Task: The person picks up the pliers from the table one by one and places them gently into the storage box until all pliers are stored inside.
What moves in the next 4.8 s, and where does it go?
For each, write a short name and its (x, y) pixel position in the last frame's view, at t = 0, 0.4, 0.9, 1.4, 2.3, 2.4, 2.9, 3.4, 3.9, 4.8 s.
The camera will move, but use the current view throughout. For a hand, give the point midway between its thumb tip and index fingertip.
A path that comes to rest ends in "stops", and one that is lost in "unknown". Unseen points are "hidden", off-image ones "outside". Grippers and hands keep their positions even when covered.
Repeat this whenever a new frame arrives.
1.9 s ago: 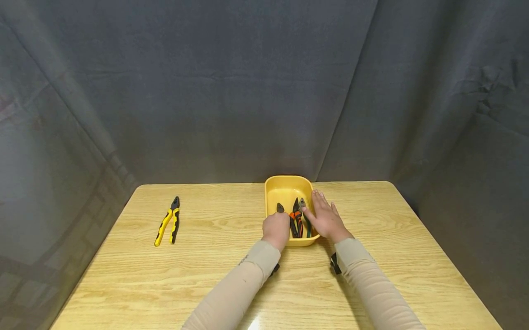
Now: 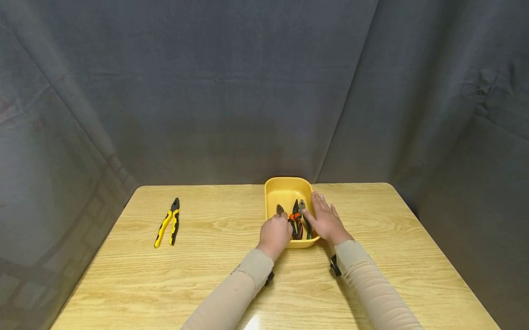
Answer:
left hand: (290, 222) (291, 222) (287, 218) (278, 214) (260, 206) (257, 206) (242, 205) (225, 205) (209, 205) (181, 212)

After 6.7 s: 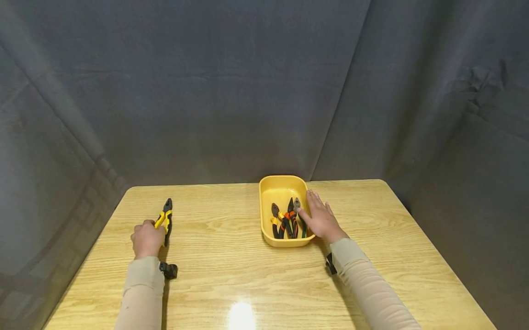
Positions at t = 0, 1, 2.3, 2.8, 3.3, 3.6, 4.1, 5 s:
left hand: (155, 228) (154, 230) (154, 230) (153, 228) (157, 228) (167, 231) (168, 229) (170, 228)

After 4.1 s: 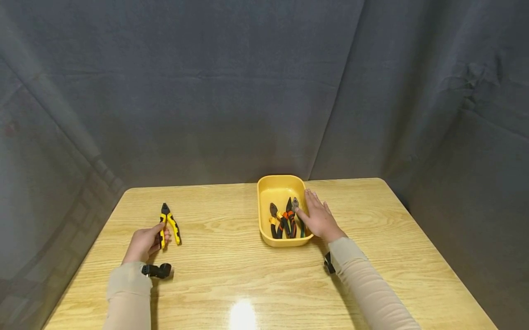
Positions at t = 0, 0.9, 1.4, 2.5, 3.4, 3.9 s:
yellow and black patterned pliers: (168, 222) (169, 222) (170, 221) (179, 215) (199, 212) (210, 211)
left hand: (166, 230) (168, 229) (167, 229) (177, 223) (198, 220) (209, 220)

